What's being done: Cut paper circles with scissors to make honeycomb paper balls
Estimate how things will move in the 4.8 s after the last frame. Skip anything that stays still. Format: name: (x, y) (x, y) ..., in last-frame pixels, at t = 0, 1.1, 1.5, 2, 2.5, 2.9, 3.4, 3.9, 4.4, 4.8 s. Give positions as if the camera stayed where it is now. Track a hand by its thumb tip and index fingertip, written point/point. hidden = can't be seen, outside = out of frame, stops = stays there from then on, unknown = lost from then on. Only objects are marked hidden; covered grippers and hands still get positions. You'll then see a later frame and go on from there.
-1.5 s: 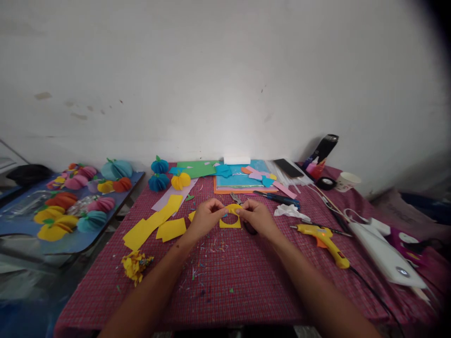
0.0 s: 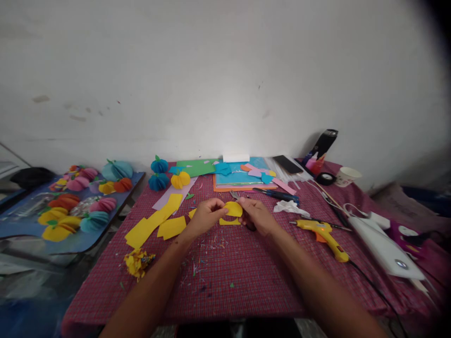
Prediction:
yellow oval paper cutout: (234, 209) (236, 238) stops
yellow paper rectangle: (192, 214) (192, 214) (198, 220) (219, 213) (222, 209) (231, 207) (227, 209) (230, 213) (235, 210) (239, 208)
yellow paper rectangle stack: (192, 214) (192, 214) (198, 220) (219, 212) (220, 209) (231, 207) (226, 206) (223, 202) (220, 199) (225, 206)
left hand: (227, 210)/(225, 212) (200, 207)/(200, 204) (199, 219)/(205, 208) (217, 206)/(215, 208) (221, 204)/(217, 206) (232, 218)/(232, 200) (229, 208)/(232, 206) (225, 205)/(224, 203) (219, 199)/(224, 198) (226, 206)/(230, 208)
right hand: (237, 203)/(236, 212) (235, 224)/(234, 226) (234, 221)/(231, 223) (229, 213)/(232, 216) (232, 209)/(233, 218) (233, 208)/(240, 215) (233, 208)/(239, 217) (234, 208)/(238, 216) (238, 201)/(242, 211) (243, 198)/(241, 211)

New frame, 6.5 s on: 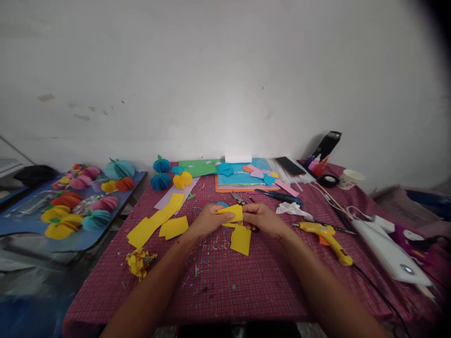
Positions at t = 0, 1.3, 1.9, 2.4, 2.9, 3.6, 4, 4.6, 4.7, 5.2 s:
yellow paper rectangle stack: (231, 214) (239, 216) (244, 241) (241, 239) stops
blue honeycomb paper ball: (161, 182) (161, 182) (161, 182) (161, 182) (163, 180) (204, 181) (240, 200) (247, 206) (247, 206) (242, 205)
left hand: (233, 215)/(232, 218) (228, 214)/(234, 211) (225, 209)/(229, 206) (218, 200)/(220, 196) (165, 178)/(164, 173) (190, 176)/(192, 173) (227, 200)/(231, 197) (230, 214)/(235, 202) (231, 213)/(233, 199) (227, 208)/(228, 206)
right hand: (239, 214)/(239, 220) (245, 209)/(242, 208) (242, 233)/(240, 233) (241, 221)/(236, 223) (239, 219)/(236, 223) (239, 213)/(234, 197) (246, 209)/(242, 191) (250, 214)/(243, 195) (251, 213)/(243, 195) (255, 210)/(245, 193)

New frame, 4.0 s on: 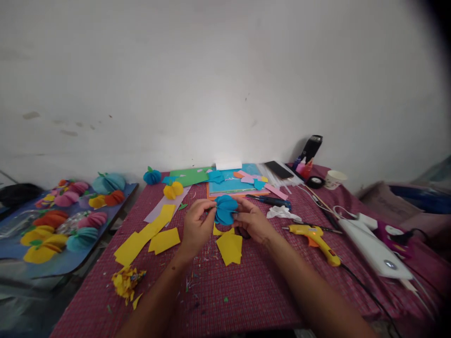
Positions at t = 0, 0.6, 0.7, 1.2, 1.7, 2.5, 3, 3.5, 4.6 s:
blue honeycomb paper ball: (225, 209) (232, 215) (233, 215) (228, 213) (225, 215) (227, 207) stops
left hand: (215, 210)/(218, 206) (218, 224)/(221, 211) (219, 222)/(220, 208) (215, 217)/(216, 215) (212, 214)/(212, 211) (215, 214)/(218, 209) (216, 216)/(218, 219) (215, 215)/(218, 219) (216, 214)/(215, 221)
right hand: (234, 217)/(230, 199) (239, 221)/(231, 203) (239, 221)/(231, 203) (243, 218)/(232, 201) (237, 207)/(232, 201) (238, 207)/(233, 205) (237, 209)/(232, 205) (234, 212)/(232, 213) (235, 208)/(233, 207)

